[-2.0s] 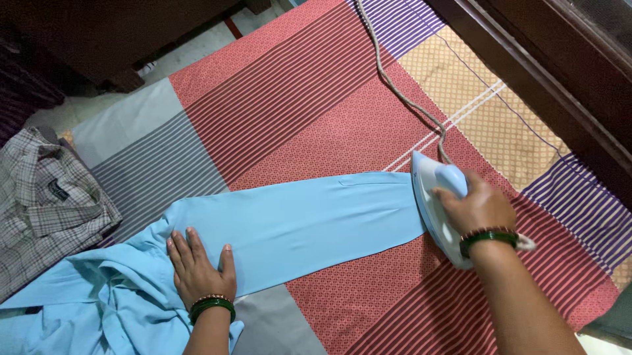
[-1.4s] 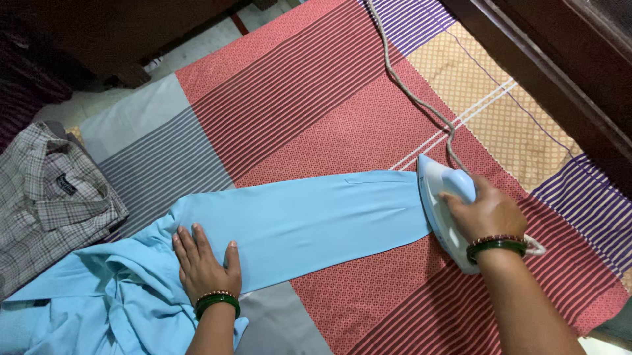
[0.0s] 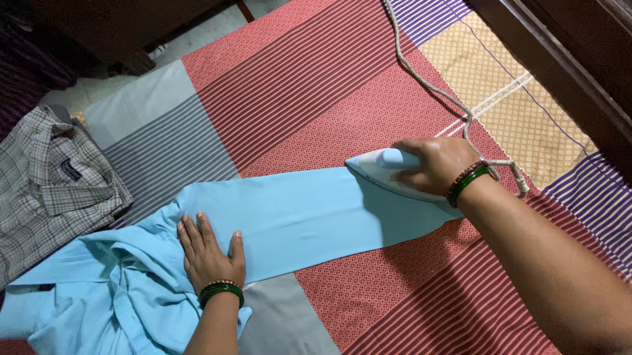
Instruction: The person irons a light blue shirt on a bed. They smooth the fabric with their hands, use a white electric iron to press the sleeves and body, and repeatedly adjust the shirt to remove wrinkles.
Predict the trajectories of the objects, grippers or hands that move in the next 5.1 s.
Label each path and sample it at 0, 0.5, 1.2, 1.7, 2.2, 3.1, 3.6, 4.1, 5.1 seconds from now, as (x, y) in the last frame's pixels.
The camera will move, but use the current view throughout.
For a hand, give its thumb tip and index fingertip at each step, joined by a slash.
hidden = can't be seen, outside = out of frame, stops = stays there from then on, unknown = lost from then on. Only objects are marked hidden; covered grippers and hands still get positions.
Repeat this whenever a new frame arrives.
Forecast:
white and blue electric iron: (397, 172) (410, 225) (344, 182) (373, 234) (316, 194) (309, 220) (283, 203) (300, 233) (307, 258)
left hand: (238, 233)/(199, 213) (237, 234)/(198, 214) (235, 234)/(196, 215) (235, 234)/(195, 214) (232, 234)/(193, 214) (232, 235)/(191, 216) (232, 237)/(191, 217) stops
right hand: (397, 179)/(394, 146) (412, 245)/(391, 213) (339, 189)/(348, 165) (362, 248)/(360, 212) (307, 203)/(316, 179) (298, 232)/(306, 205) (275, 215)/(283, 190) (288, 246)/(294, 217) (291, 272)/(296, 239)

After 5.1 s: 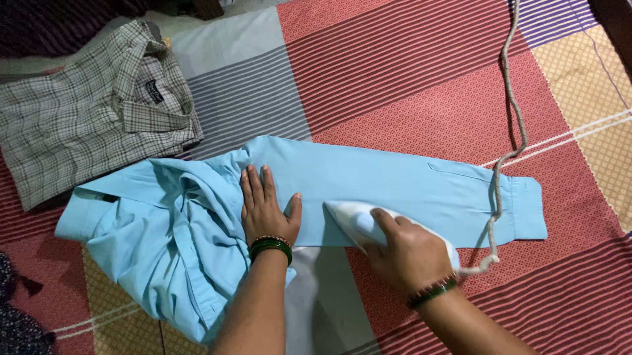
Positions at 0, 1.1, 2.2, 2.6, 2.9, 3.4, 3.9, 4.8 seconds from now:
white and blue electric iron: (380, 232) (421, 248) (348, 245) (346, 234) (337, 232) (336, 231) (333, 236) (285, 241)
light blue shirt: (252, 202) (252, 202) (252, 202) (258, 210) (257, 211) (261, 210) (258, 214) (252, 213)
left hand: (298, 194)/(264, 165) (286, 191)/(265, 167) (237, 190)/(248, 180) (248, 244)/(255, 230) (245, 239)/(247, 231) (264, 232)/(258, 228) (244, 253)/(246, 247) (227, 244)/(226, 227)
right hand: (362, 241)/(372, 210) (415, 269)/(404, 231) (333, 264)/(335, 233) (336, 254)/(335, 218) (328, 250)/(328, 217) (329, 249)/(326, 216) (328, 255)/(320, 219) (268, 264)/(274, 237)

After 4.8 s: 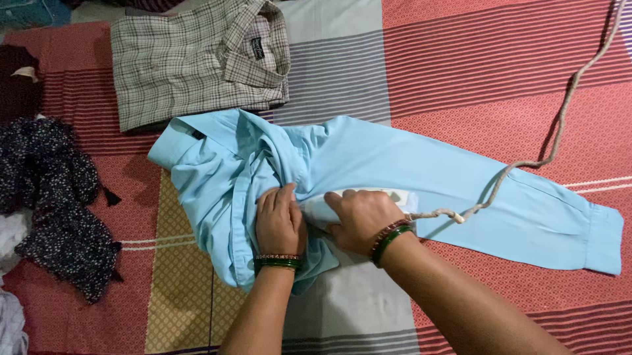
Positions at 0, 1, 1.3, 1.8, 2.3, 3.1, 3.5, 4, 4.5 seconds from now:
white and blue electric iron: (348, 209) (444, 229) (430, 188) (438, 202) (443, 184) (362, 110) (368, 120) (446, 212) (354, 141)
left hand: (291, 199)/(292, 184) (364, 210)/(360, 173) (364, 212)/(357, 174) (348, 145)/(347, 118) (341, 119)/(333, 111) (316, 86)/(318, 81) (344, 142)/(336, 124) (371, 194)/(346, 165) (364, 196)/(339, 169)
right hand: (328, 227)/(337, 203) (433, 240)/(445, 208) (416, 189)/(440, 163) (428, 210)/(447, 183) (434, 194)/(451, 163) (354, 118)/(363, 94) (359, 130)/(373, 107) (434, 223)/(450, 191) (346, 146)/(356, 124)

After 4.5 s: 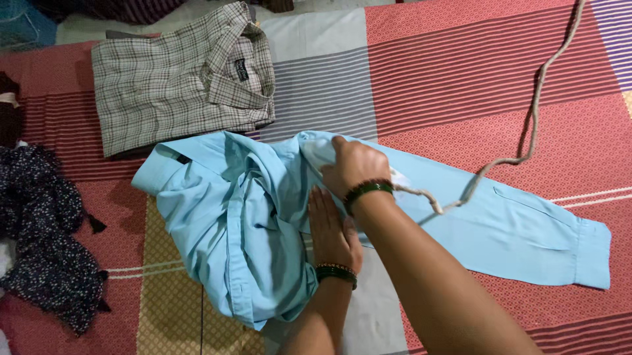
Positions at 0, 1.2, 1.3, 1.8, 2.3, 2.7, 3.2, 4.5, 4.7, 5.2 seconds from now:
white and blue electric iron: (336, 163) (472, 213) (472, 218) (395, 150) (403, 193) (537, 252) (545, 225) (559, 57) (561, 69) (561, 69)
left hand: (348, 217)/(323, 191) (376, 223)/(337, 187) (376, 223)/(337, 187) (378, 222)/(336, 185) (361, 218)/(332, 186) (363, 215)/(338, 184) (361, 217)/(337, 186) (361, 217)/(338, 185) (361, 216)/(338, 185) (221, 130)/(162, 140)
right hand: (328, 168)/(337, 146) (461, 217)/(476, 188) (463, 226)/(474, 193) (394, 158)/(397, 125) (389, 201)/(404, 178) (511, 249)/(545, 235) (525, 215)/(563, 204) (534, 106)/(570, 87) (477, 162)/(504, 148) (396, 219)/(407, 192)

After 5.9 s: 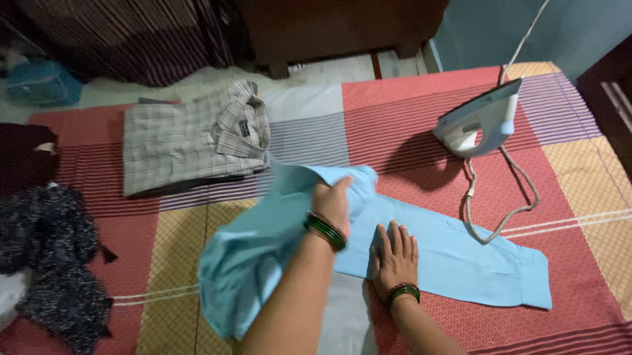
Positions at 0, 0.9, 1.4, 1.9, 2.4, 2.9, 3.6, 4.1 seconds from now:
light blue shirt: (321, 232) (307, 134) (261, 150) (355, 228) (299, 232) (294, 242) (308, 196) (306, 202)
left hand: (345, 174)/(343, 171) (133, 22)/(142, 10) (202, 99)/(203, 79) (322, 247)/(305, 211) (201, 234)/(176, 212) (321, 225)/(328, 196) (278, 141)/(259, 128) (310, 199)/(324, 193)
right hand: (376, 253)/(382, 226) (303, 293)/(299, 275) (454, 193)/(446, 181) (506, 233)/(500, 234) (416, 298)/(419, 270) (488, 257)/(513, 252) (597, 300)/(610, 294) (574, 287)/(583, 282)

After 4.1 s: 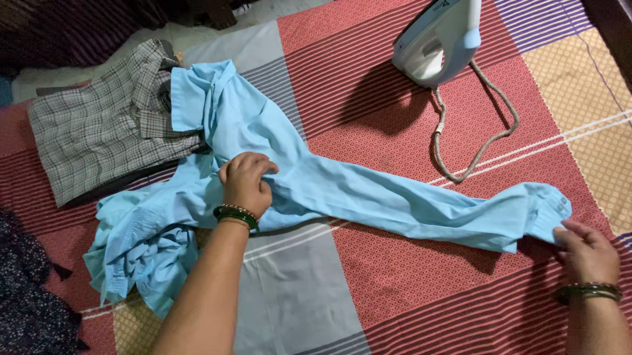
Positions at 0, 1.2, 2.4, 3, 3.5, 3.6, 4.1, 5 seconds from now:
light blue shirt: (262, 187) (264, 179) (233, 129) (260, 190) (259, 193) (258, 194) (262, 183) (262, 183)
left hand: (263, 185)/(275, 175) (282, 179)/(284, 174) (215, 161)/(214, 151) (265, 242)/(264, 240) (266, 249)/(267, 249) (272, 249)/(270, 242) (329, 167)/(301, 141) (334, 172)/(315, 145)
right hand: (559, 228)/(570, 221) (611, 219)/(606, 209) (591, 151)/(597, 145) (565, 212)/(570, 203) (559, 203)/(576, 194) (558, 198)/(577, 189) (449, 177)/(463, 159) (481, 150)/(489, 147)

